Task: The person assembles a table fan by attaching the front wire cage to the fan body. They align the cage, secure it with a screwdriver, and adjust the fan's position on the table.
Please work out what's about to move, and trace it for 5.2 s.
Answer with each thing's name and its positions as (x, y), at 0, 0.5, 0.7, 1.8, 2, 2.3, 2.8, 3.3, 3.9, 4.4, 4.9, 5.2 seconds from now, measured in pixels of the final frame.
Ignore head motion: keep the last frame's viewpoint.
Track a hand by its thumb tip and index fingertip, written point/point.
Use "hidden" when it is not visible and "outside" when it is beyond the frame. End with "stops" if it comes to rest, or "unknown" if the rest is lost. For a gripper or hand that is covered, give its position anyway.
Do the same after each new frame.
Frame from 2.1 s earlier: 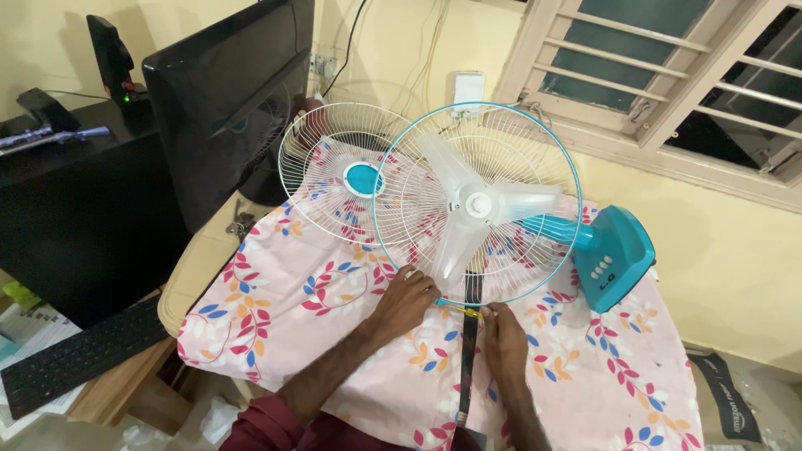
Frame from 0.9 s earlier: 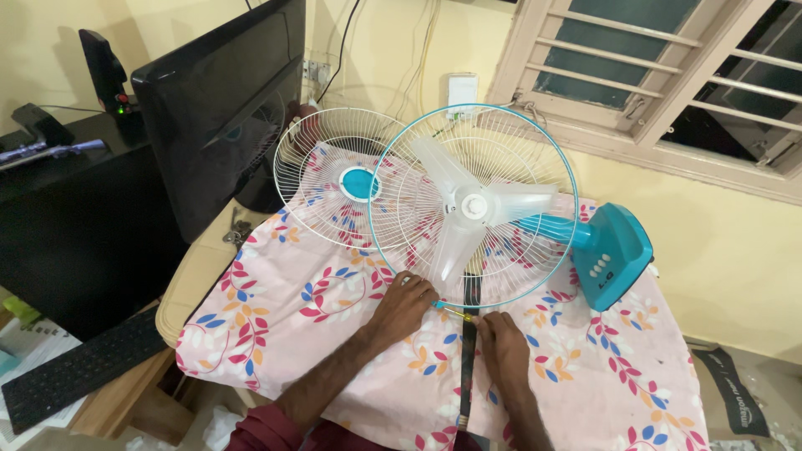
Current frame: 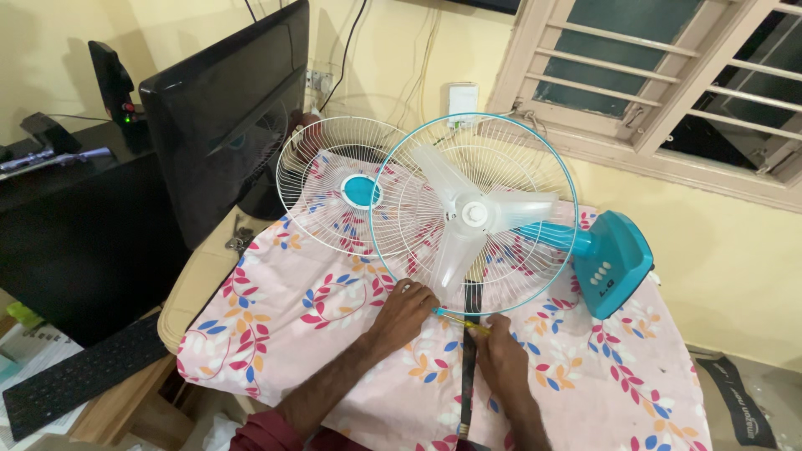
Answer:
yellow-handled screwdriver: (471, 324) (468, 326) (473, 324) (578, 292) (578, 289) (597, 251) (592, 237) (589, 205) (580, 206) (565, 273) (553, 280) (553, 279)
left hand: (421, 309)/(433, 307) (429, 316)/(436, 309) (428, 311)/(436, 306) (382, 242)/(375, 235) (379, 244)/(373, 242) (381, 244)/(372, 242) (381, 245)/(373, 242) (381, 246)/(372, 241) (380, 246)/(371, 242) (369, 226)/(363, 220) (372, 215)/(365, 213) (374, 212)/(365, 209)
right hand: (476, 331)/(488, 326) (484, 326)/(485, 330) (490, 321)/(492, 330) (547, 278)/(564, 282) (550, 272)/(567, 281) (561, 249)/(576, 255) (559, 247)/(576, 250) (559, 223)/(579, 221) (552, 224)/(578, 222) (534, 270)/(554, 274) (528, 274)/(552, 257) (528, 277)/(547, 266)

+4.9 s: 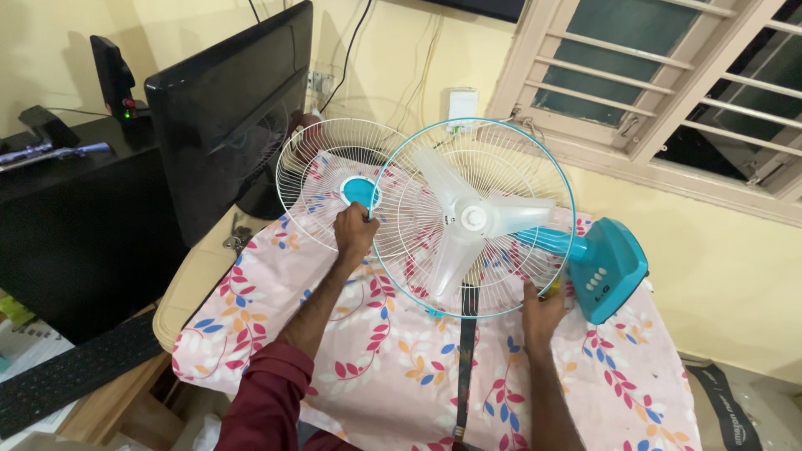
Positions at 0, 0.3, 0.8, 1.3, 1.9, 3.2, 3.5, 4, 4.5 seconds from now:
yellow-handled screwdriver: (551, 289) (552, 288) (574, 279) (573, 165) (561, 145) (466, 318) (455, 328) stops
left hand: (374, 219)/(367, 218) (376, 217)/(367, 214) (376, 220)/(369, 216) (375, 228)/(368, 210) (375, 228)/(367, 209) (387, 260)/(379, 248) (388, 264)/(375, 253) (423, 306)/(423, 296) (408, 306)/(419, 297)
right hand: (527, 282)/(551, 266) (527, 285)/(545, 275) (549, 276)/(570, 273) (556, 177)/(570, 178) (547, 166)/(562, 157) (459, 317)/(462, 308) (460, 328)/(453, 316) (464, 324)/(460, 313) (468, 326)/(459, 317)

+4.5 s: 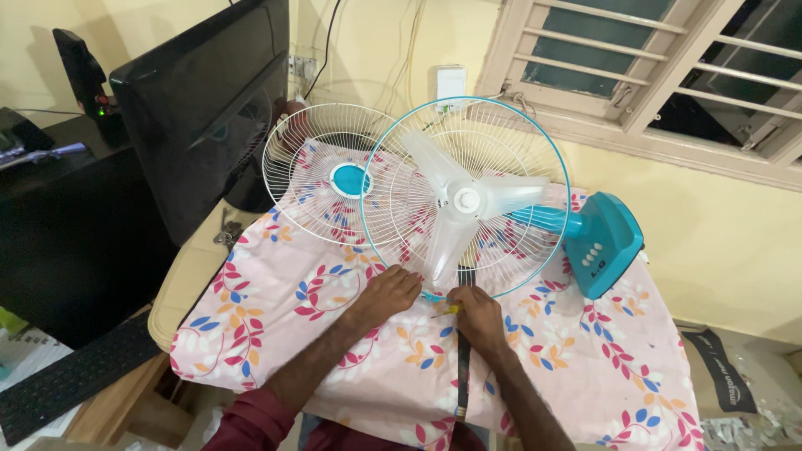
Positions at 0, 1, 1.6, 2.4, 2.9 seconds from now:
yellow-handled screwdriver: (451, 309) (453, 311) (457, 308) (510, 299) (492, 297)
left hand: (403, 290)/(414, 280) (405, 295)/(414, 285) (408, 295)/(417, 284) (437, 306)/(443, 300) (444, 306)/(449, 296)
right hand: (465, 307)/(455, 298) (464, 308)/(455, 300) (466, 304)/(460, 297) (502, 297)/(501, 294) (478, 301)/(490, 292)

